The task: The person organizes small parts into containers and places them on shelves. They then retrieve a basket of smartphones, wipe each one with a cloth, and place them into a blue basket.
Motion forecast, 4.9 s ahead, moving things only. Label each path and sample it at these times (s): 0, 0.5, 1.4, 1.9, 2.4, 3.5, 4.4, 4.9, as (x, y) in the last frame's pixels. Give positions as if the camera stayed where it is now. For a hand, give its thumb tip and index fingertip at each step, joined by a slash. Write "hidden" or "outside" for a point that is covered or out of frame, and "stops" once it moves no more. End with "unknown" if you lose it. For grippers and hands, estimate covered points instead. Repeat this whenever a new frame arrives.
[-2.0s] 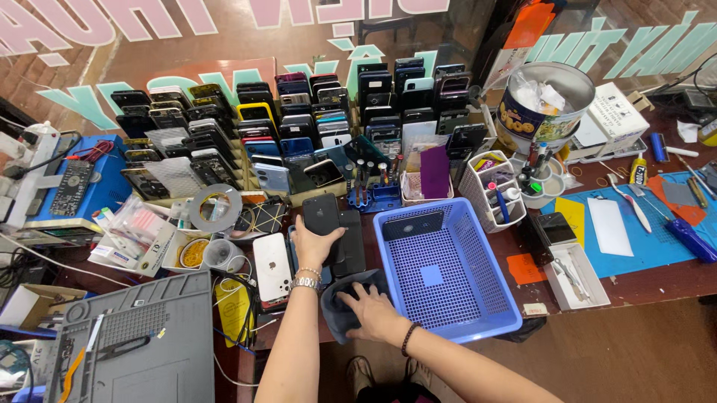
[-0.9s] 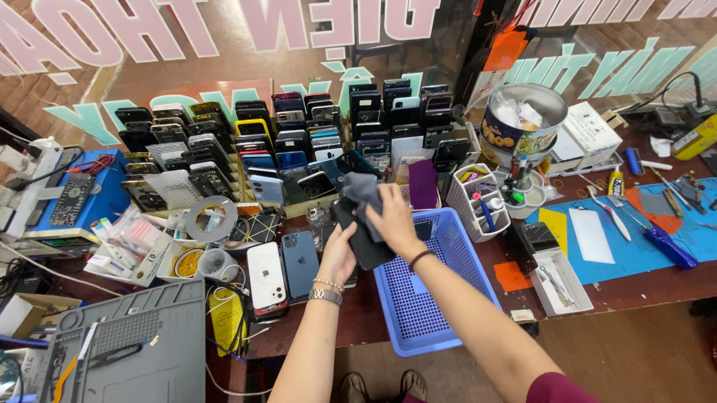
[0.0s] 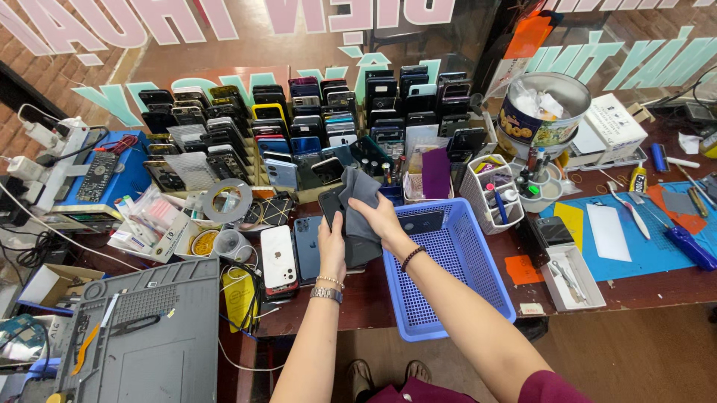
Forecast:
gray cleaning cloth: (360, 207) (355, 212) (341, 231) (339, 232) (338, 235) (339, 243) stops
black smartphone: (336, 215) (332, 213) (301, 222) (287, 237) (279, 225) (431, 224) (421, 223) (419, 223)
left hand: (339, 215)/(334, 207) (334, 214)/(326, 205) (308, 203)/(307, 209) (258, 226)/(281, 218) (273, 212)/(286, 203) (386, 242)/(382, 235) (403, 247)/(386, 235) (383, 252)/(379, 241)
right hand: (351, 204)/(359, 193) (346, 209)/(348, 202) (334, 235)/(342, 227) (331, 225)/(334, 216) (334, 244)/(346, 224) (442, 234)/(439, 226) (433, 230)/(439, 224) (478, 250)/(484, 239)

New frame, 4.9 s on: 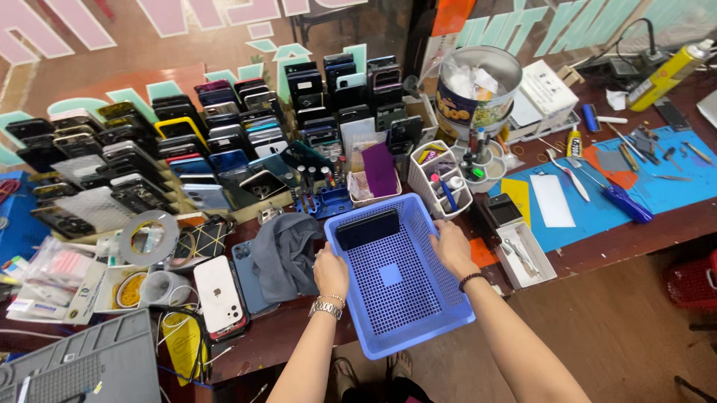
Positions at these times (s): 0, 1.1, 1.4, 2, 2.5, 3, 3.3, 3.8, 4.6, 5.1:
gray cleaning cloth: (286, 255) (294, 246) (318, 210) (351, 234) (281, 259) (281, 243) (292, 233) (291, 281) (277, 285) (424, 237)
black smartphone: hidden hidden (302, 254) (304, 245) (291, 246) (276, 247) (280, 253) (262, 249) (250, 269) (345, 245)
left hand: (334, 253)/(329, 242) (292, 242)/(281, 235) (277, 233)/(272, 228) (321, 256)/(282, 239) (266, 239)/(289, 229) (292, 254)/(288, 235) (289, 263)/(285, 244) (253, 245)/(265, 238) (234, 264)/(242, 251) (328, 235)/(334, 225)
right hand: (429, 234)/(433, 222) (308, 265)/(299, 217) (325, 211)/(338, 190) (352, 227)/(358, 208) (281, 266)/(283, 229) (286, 234)/(299, 209) (294, 215)/(299, 202) (298, 281)/(300, 246) (276, 286)/(284, 241) (411, 228)/(434, 211)

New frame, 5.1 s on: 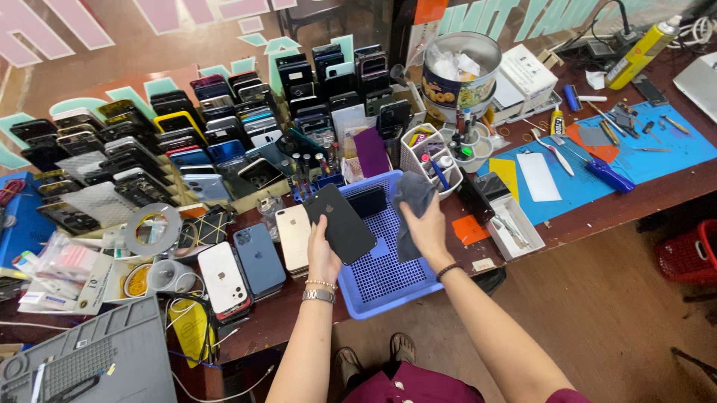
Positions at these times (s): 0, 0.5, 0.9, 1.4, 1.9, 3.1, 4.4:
gray cleaning cloth: (412, 207) (451, 239) (452, 219) (452, 219) (452, 219) (452, 219) (433, 202)
black smartphone: (339, 224) (373, 231) (362, 220) (350, 211) (355, 203) (359, 207) (359, 207)
gold iPhone: (295, 237) (295, 237) (295, 237) (295, 237) (295, 237) (371, 214) (440, 241)
left hand: (322, 216)/(328, 207) (367, 232)/(364, 222) (350, 229)/(344, 227) (338, 219)/(337, 222) (306, 221)/(309, 219) (365, 213)/(378, 202) (408, 196)/(435, 199)
right hand: (402, 205)/(423, 189) (430, 229)/(437, 212) (384, 222)/(376, 211) (374, 206)/(373, 197) (336, 209)/(336, 206) (430, 204)/(432, 193) (437, 205)/(448, 180)

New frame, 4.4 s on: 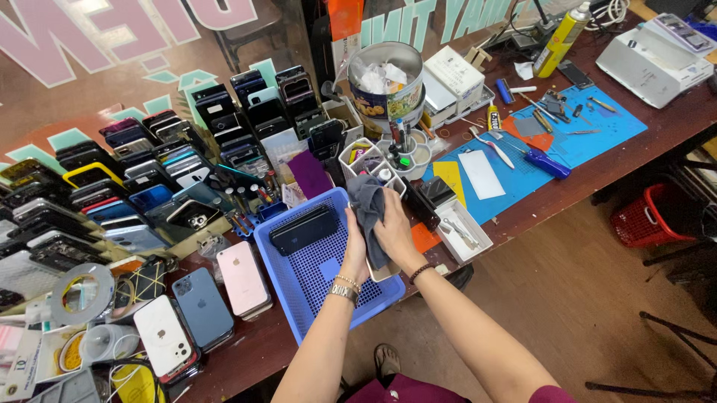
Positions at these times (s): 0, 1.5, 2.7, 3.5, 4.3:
gray cleaning cloth: (369, 215) (363, 220) (411, 242) stops
gold iPhone: (376, 255) (356, 236) (305, 243) (304, 235) (293, 237)
left hand: (346, 212)/(377, 208) (367, 237)/(365, 235) (301, 240)/(303, 234) (293, 250)/(301, 251) (254, 266)/(225, 262)
right hand: (378, 216)/(385, 189) (368, 204)/(363, 181) (335, 239)/(326, 234) (329, 231)/(337, 209) (275, 231)/(273, 222)

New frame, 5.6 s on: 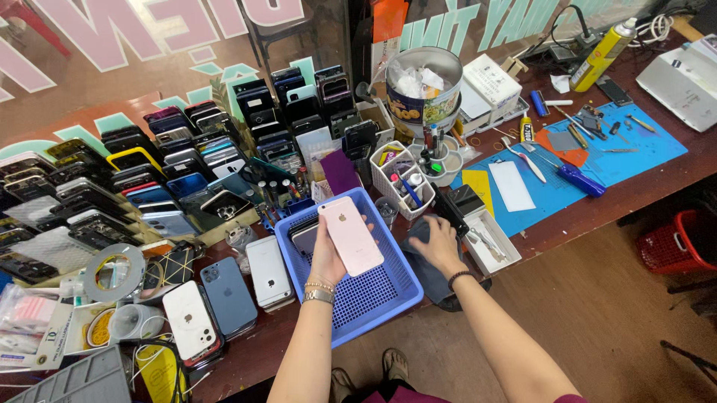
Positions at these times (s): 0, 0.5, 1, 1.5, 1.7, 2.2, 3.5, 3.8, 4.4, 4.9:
gray cleaning cloth: (431, 263) (378, 226) (392, 228) (422, 217) (408, 216) (393, 239) (435, 245) stops
pink iPhone: (351, 236) (364, 231) (365, 226) (404, 232) (397, 237) (365, 219) (321, 238) (315, 234) stops
left hand: (320, 217)/(356, 211) (346, 213)/(375, 209) (345, 201)/(379, 200) (410, 237)/(413, 229) (403, 224)/(410, 222) (359, 204)/(381, 202) (316, 246)/(322, 247) (318, 249)/(325, 249) (288, 263)/(256, 249) (295, 266)/(252, 244)
right hand: (412, 240)/(423, 216) (388, 225)/(380, 198) (398, 238)/(388, 214) (431, 200)/(433, 186) (426, 210)/(433, 187) (406, 262)/(398, 236) (348, 229)/(335, 224) (342, 232)/(329, 220) (287, 231)/(280, 221) (299, 233)/(293, 222)

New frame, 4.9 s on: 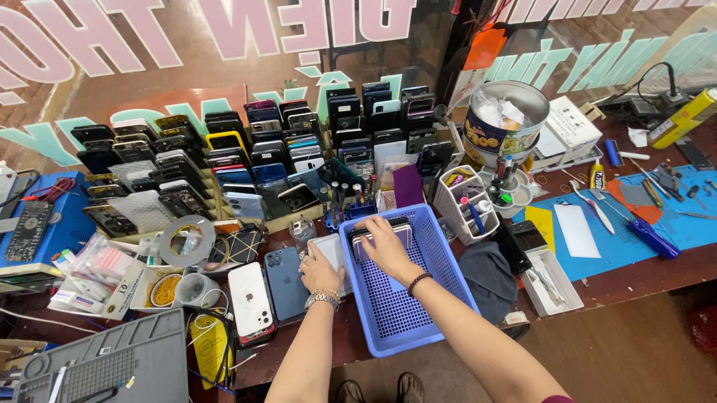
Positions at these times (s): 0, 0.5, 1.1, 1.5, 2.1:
silver iPhone: (329, 261) (322, 260) (361, 241) (427, 240) (467, 233)
left hand: (343, 270)/(307, 241) (339, 272)/(308, 246) (355, 242)/(357, 236) (406, 238)/(413, 208) (470, 259)/(490, 235)
right hand: (363, 238)/(358, 228) (367, 247)/(363, 236) (375, 216)/(371, 205) (448, 231)/(439, 226) (454, 297)/(455, 260)

